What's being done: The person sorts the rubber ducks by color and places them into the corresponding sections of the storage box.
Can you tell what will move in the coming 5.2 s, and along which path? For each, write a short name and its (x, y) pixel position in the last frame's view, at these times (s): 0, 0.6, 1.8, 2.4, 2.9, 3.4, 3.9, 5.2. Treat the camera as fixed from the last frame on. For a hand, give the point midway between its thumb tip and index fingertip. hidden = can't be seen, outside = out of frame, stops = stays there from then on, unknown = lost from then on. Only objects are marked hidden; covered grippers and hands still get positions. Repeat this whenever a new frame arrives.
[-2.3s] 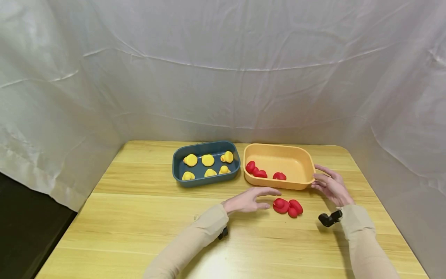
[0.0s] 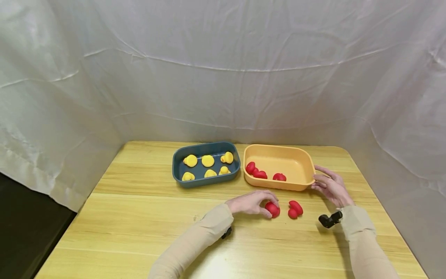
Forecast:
red rubber duck: (272, 209) (272, 204) (263, 173) (263, 163) (262, 158) (269, 160) stops
left hand: (277, 212) (276, 204) (266, 171) (266, 162) (265, 157) (265, 155) (276, 185) (292, 204)

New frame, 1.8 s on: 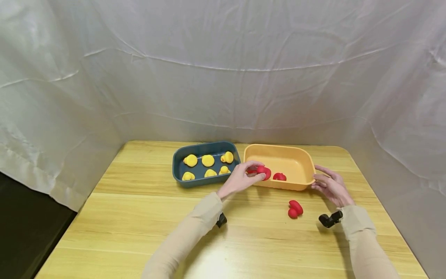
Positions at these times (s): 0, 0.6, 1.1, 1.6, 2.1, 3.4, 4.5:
red rubber duck: (263, 173) (263, 162) (262, 158) (269, 159) stops
red rubber duck: (295, 208) (295, 208) (295, 208) (295, 208) (295, 208) (295, 208) (287, 213)
left hand: (266, 171) (266, 162) (265, 157) (265, 154) (276, 184) (292, 204) (292, 211)

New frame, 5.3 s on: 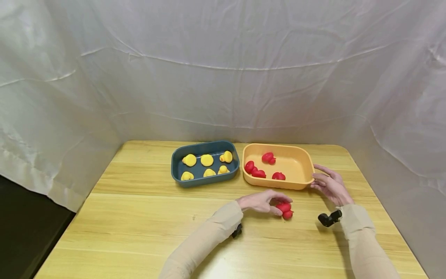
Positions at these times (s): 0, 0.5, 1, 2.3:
red rubber duck: (285, 210) (284, 201) (279, 187) (272, 162)
left hand: (289, 208) (287, 200) (281, 188) (276, 161)

